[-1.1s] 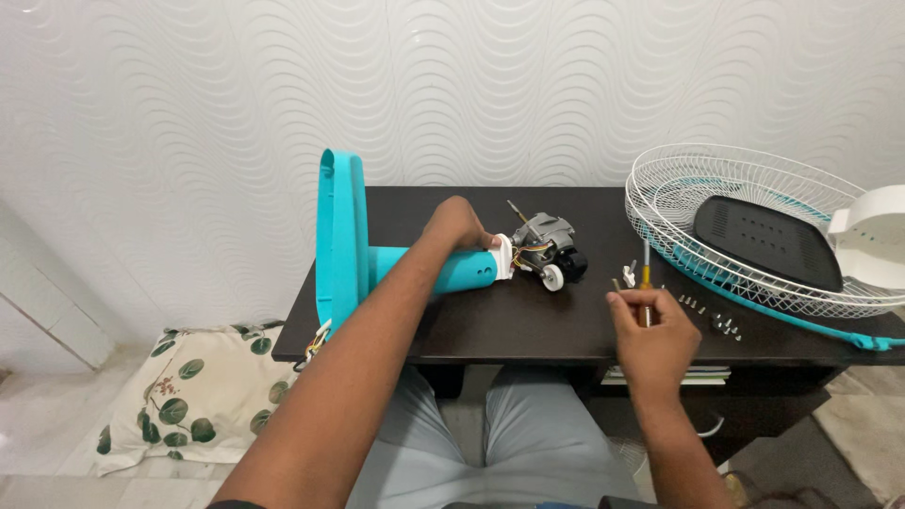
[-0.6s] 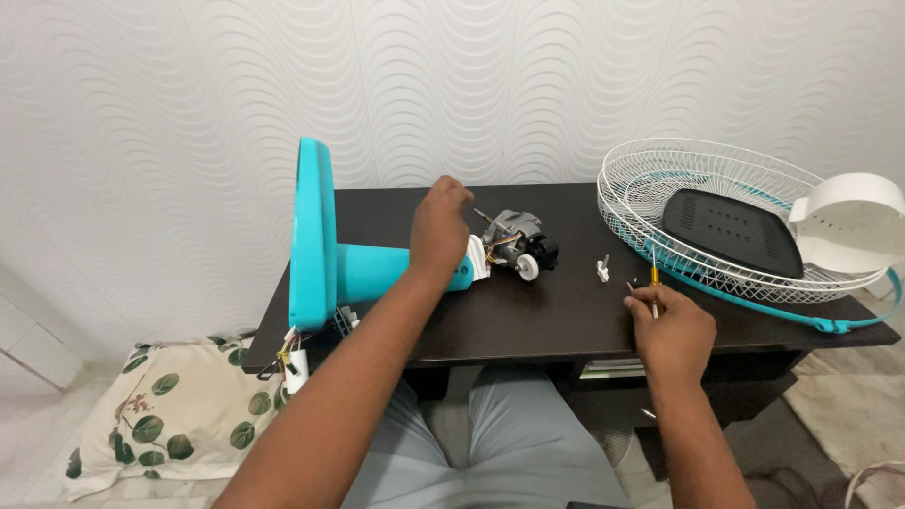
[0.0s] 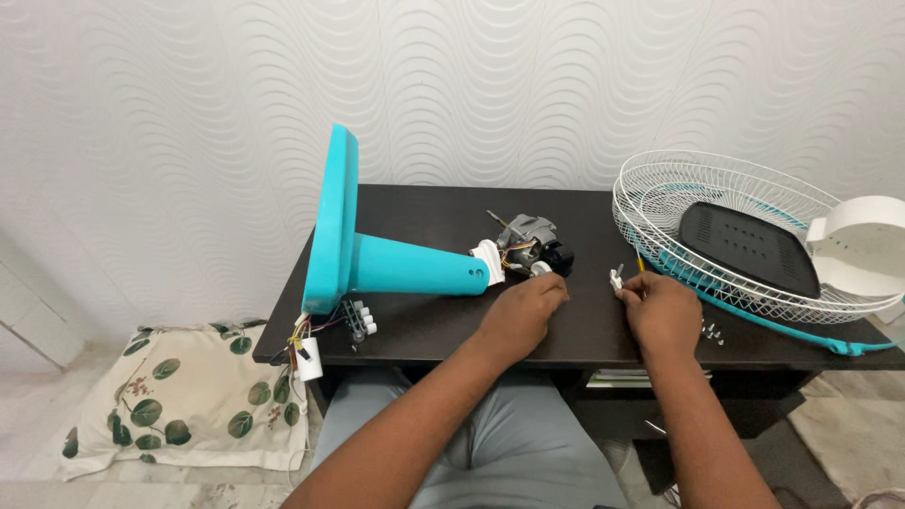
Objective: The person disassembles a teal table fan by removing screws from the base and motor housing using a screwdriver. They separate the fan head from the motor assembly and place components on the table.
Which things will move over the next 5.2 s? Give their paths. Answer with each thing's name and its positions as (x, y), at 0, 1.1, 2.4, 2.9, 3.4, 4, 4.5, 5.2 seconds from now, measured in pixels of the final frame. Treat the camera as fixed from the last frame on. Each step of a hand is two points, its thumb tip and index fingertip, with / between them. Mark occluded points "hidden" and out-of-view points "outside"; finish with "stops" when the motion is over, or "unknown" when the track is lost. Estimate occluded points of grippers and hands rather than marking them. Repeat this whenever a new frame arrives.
yellow-handled screwdriver: (642, 269) (607, 280) (658, 289) (649, 289) (650, 287) (603, 309) (617, 267) (593, 258)
left hand: (547, 304)/(565, 297) (550, 290)/(553, 285) (551, 291)/(555, 289) (551, 292)/(555, 290) (534, 282)/(532, 273) (479, 296)/(469, 260) (478, 307)/(463, 269) (463, 299)/(468, 264)
right hand: (617, 292)/(629, 287) (581, 301)/(590, 290) (636, 306)/(642, 297) (636, 307)/(636, 299) (639, 303)/(635, 295) (573, 319)/(592, 300) (562, 264)/(600, 244) (531, 266)/(568, 257)

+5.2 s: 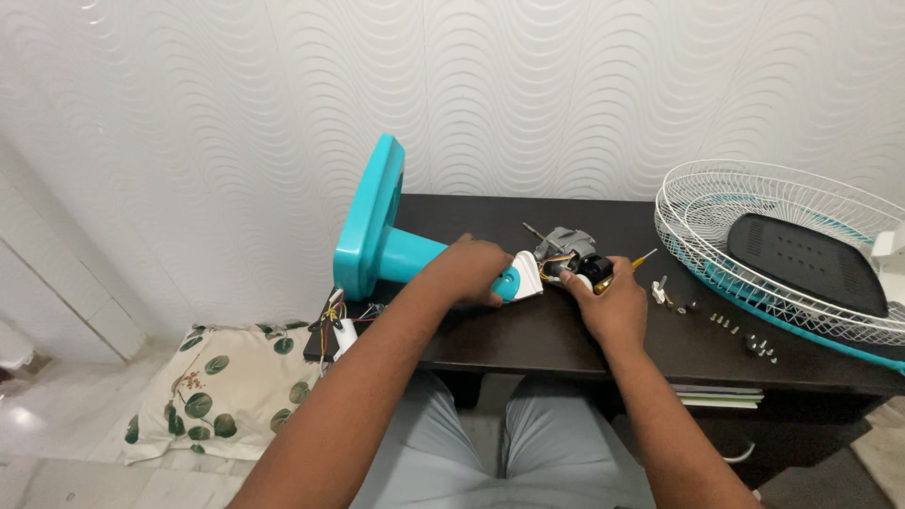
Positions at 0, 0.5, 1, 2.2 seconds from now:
teal fan base with stand: (397, 250) (381, 254) (396, 221) (431, 190)
yellow-handled screwdriver: (629, 269) (636, 275) (636, 273) (649, 273)
left hand: (494, 306)/(500, 272) (488, 294)/(499, 255) (462, 288)/(498, 261) (468, 279)/(497, 251)
right hand: (564, 275)/(603, 267) (569, 271)/(608, 276) (569, 274)/(607, 275) (603, 271)/(611, 277)

